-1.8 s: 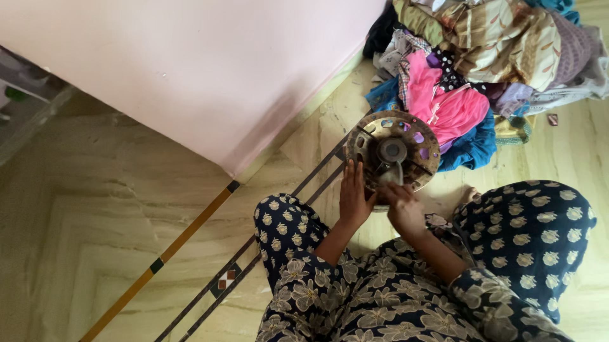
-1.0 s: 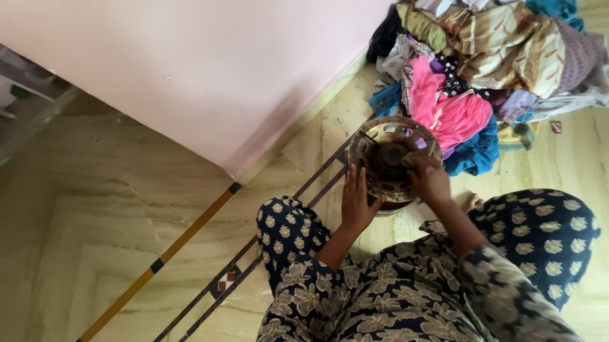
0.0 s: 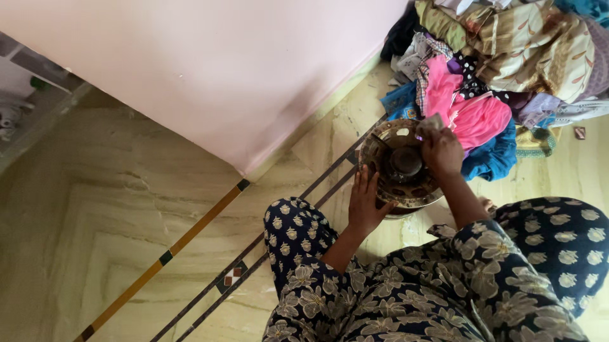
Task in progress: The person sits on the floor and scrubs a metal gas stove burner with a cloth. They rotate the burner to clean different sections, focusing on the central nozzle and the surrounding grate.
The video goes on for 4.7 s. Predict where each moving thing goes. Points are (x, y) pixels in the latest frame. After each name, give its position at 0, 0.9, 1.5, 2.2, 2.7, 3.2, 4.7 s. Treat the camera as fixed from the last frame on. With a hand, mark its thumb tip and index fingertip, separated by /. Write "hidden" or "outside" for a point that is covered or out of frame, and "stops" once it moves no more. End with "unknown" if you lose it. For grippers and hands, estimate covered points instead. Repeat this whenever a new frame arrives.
small grey-brown cloth: (430, 126) (379, 127) (396, 151) (381, 180) (406, 158) (399, 167) (450, 123)
right hand: (425, 137)/(426, 130) (375, 139)/(375, 132) (395, 158)/(400, 144) (394, 210)/(378, 184) (414, 170)/(408, 155) (404, 179)/(393, 167) (454, 148)/(455, 134)

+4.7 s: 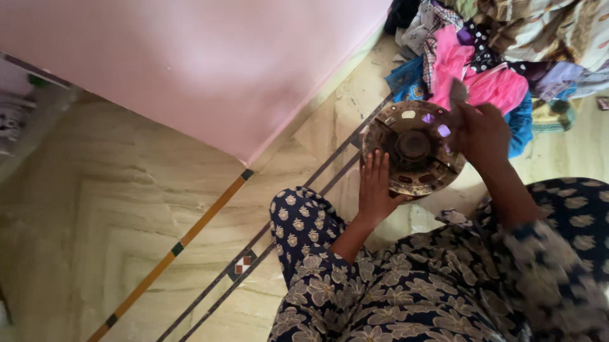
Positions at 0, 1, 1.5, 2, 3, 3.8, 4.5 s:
small grey-brown cloth: (458, 99) (419, 115) (399, 145) (418, 182) (428, 160) (416, 180) (410, 168)
left hand: (409, 197)/(385, 154) (406, 194)/(382, 152) (406, 195)/(382, 153) (405, 196)/(389, 154) (405, 197)/(390, 160) (406, 188)/(409, 171) (397, 181)/(404, 162)
right hand: (462, 127)/(463, 110) (428, 139)/(428, 128) (409, 160)/(399, 147) (424, 197)/(424, 190) (428, 179)/(425, 168) (429, 189)/(422, 173) (409, 193)/(411, 175)

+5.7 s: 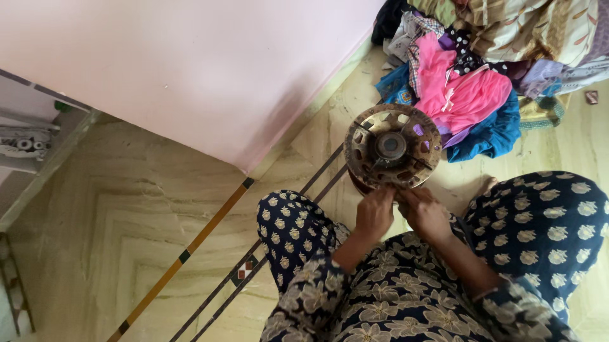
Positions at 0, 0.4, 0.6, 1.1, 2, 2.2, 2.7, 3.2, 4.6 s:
small grey-brown cloth: (397, 195) (404, 172) (397, 164) (395, 163) (440, 182) (428, 135) (426, 133) (442, 146) (364, 120)
left hand: (389, 201)/(392, 191) (392, 187)/(396, 170) (391, 184)/(391, 165) (393, 177)/(388, 160) (392, 198)/(390, 178) (402, 199)/(392, 165) (403, 199)/(390, 166) (403, 197)/(392, 165) (409, 199)/(395, 166)
right hand: (403, 201)/(399, 193) (411, 190)/(407, 179) (399, 181)/(398, 165) (396, 182)/(396, 165) (445, 170)/(445, 168) (434, 141)/(434, 133) (416, 161)/(409, 148) (443, 125)/(442, 119) (367, 122)/(362, 113)

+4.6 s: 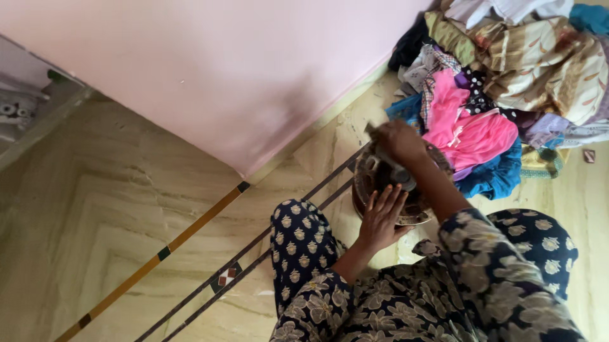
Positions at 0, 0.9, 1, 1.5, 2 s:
small grey-brown cloth: (379, 141) (367, 162) (373, 160) (388, 193) (387, 171)
left hand: (412, 228)/(404, 192) (386, 204)/(362, 180) (385, 204)/(363, 181) (386, 208)/(379, 187) (382, 177)/(373, 164)
right hand: (381, 142)/(377, 132) (373, 166)/(370, 144) (370, 177)/(378, 154) (396, 207)/(394, 189) (417, 220)/(416, 204)

